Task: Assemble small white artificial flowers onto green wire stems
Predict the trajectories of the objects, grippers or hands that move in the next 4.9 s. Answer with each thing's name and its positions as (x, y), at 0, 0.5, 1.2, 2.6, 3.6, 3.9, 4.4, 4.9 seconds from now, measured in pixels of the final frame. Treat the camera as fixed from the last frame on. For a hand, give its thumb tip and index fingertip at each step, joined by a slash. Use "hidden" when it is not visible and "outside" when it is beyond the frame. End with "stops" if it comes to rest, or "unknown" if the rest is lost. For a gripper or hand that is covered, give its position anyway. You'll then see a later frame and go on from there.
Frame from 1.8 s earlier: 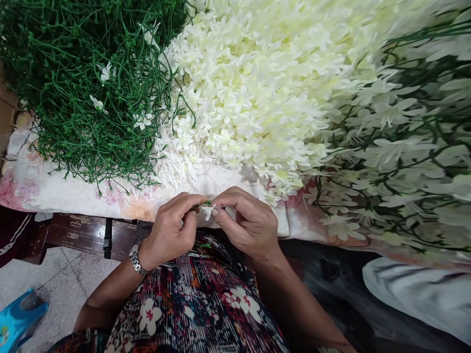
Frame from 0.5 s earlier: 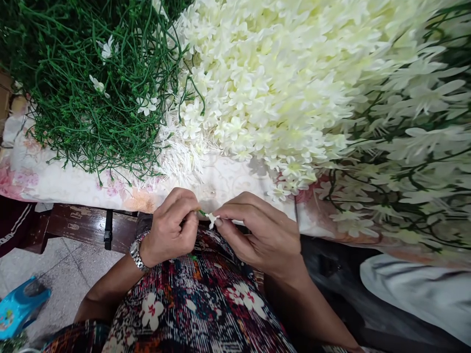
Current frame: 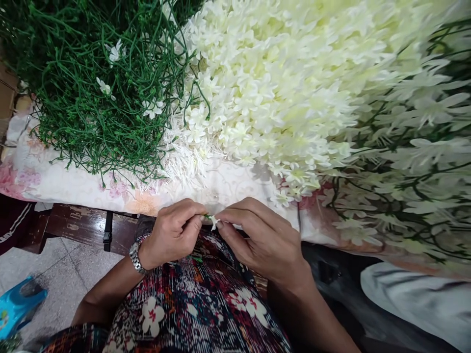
green wire stem: (207, 217) (205, 215) (205, 219) (206, 223) (205, 214) (204, 212) (203, 208) (204, 207)
small white artificial flower: (214, 222) (213, 222) (212, 225) (212, 228) (213, 216) (210, 212) (209, 209) (209, 206)
left hand: (200, 216)/(211, 217) (201, 215)/(207, 218) (200, 215)/(208, 222) (199, 219)/(208, 227) (202, 211)/(207, 217) (199, 209)/(204, 214) stops
right hand: (223, 224)/(218, 221) (222, 223)/(214, 218) (221, 223)/(213, 226) (219, 223)/(215, 228) (216, 216)/(220, 209) (214, 217)/(214, 216) (212, 211)/(211, 211) (211, 210)/(210, 209)

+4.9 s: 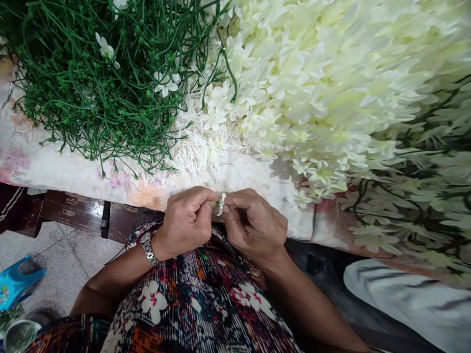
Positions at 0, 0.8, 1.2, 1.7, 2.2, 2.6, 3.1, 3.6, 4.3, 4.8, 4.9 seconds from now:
green wire stem: (216, 204) (215, 204) (216, 203) (216, 209) (216, 206) (215, 204) (214, 200) (213, 197) (196, 222) (183, 202) (183, 199)
small white artificial flower: (222, 203) (221, 202) (221, 202) (222, 208) (222, 205) (220, 204) (219, 199) (219, 196) (175, 231) (167, 211) (167, 207)
left hand: (210, 203)/(216, 210) (211, 202)/(218, 209) (212, 203)/(218, 210) (212, 208)/(222, 209) (211, 209)/(217, 209) (207, 205)/(218, 205) (207, 201)/(217, 204) (210, 199)/(216, 205) (205, 226)/(208, 222) (185, 204)/(192, 205) (183, 200)/(189, 200)
right hand: (223, 207)/(223, 207) (225, 204)/(225, 205) (225, 205)/(225, 206) (225, 212)/(226, 210) (228, 210)/(226, 210) (225, 207)/(224, 207) (225, 203)/(222, 202) (228, 204)/(224, 198) (237, 230)/(223, 228) (232, 182)/(224, 177) (221, 175)/(217, 173)

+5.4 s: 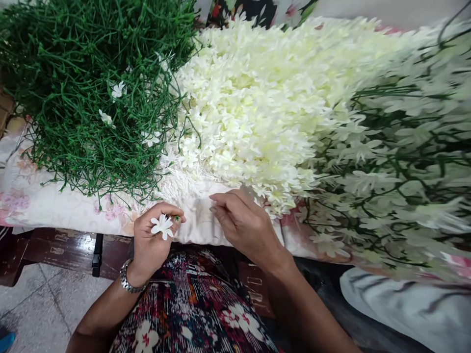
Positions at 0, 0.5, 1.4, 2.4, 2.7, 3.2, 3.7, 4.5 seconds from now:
green wire stem: (176, 219) (199, 214) (203, 217) (205, 241) (205, 242) (204, 231) (205, 236) (200, 231)
small white artificial flower: (162, 227) (188, 222) (195, 225) (202, 255) (201, 256) (194, 241) (194, 248) (183, 242)
small white artificial flower: hidden hidden (217, 218) (218, 226) (219, 227) (217, 231) stops
left hand: (181, 219)/(183, 217) (204, 216)/(210, 218) (211, 217)/(212, 222) (203, 241)/(217, 230) (206, 243)/(221, 235) (211, 235)/(219, 232) (207, 238)/(220, 233) (206, 234)/(216, 230)
right hand: (219, 208)/(212, 202) (241, 186)/(231, 187) (238, 230)/(238, 226) (223, 231)/(222, 231) (222, 234)/(222, 235) (224, 238)/(219, 235) stops

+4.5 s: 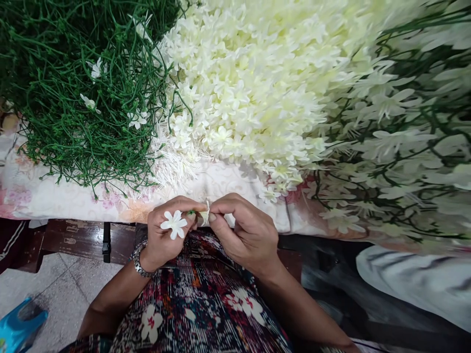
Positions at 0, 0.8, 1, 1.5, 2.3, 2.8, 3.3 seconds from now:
green wire stem: (191, 213) (201, 217) (200, 218) (201, 216) (186, 220) (189, 215) (190, 215)
small white artificial flower: (174, 225) (194, 232) (197, 232) (194, 225) (194, 219) (196, 213) (198, 212)
small white artificial flower: (206, 212) (210, 216) (210, 214) (209, 213) (205, 208) (206, 204) (206, 201)
left hand: (197, 216)/(207, 210) (187, 225)/(208, 213) (187, 226)/(208, 215) (189, 220)/(209, 214) (185, 219)/(203, 215) (188, 216)/(204, 212) (191, 215)/(204, 212)
right hand: (213, 218)/(210, 217) (220, 221)/(215, 222) (220, 219)/(213, 217) (220, 220)/(213, 215) (212, 212)/(208, 213) (211, 207)/(208, 208) (210, 206)/(208, 208)

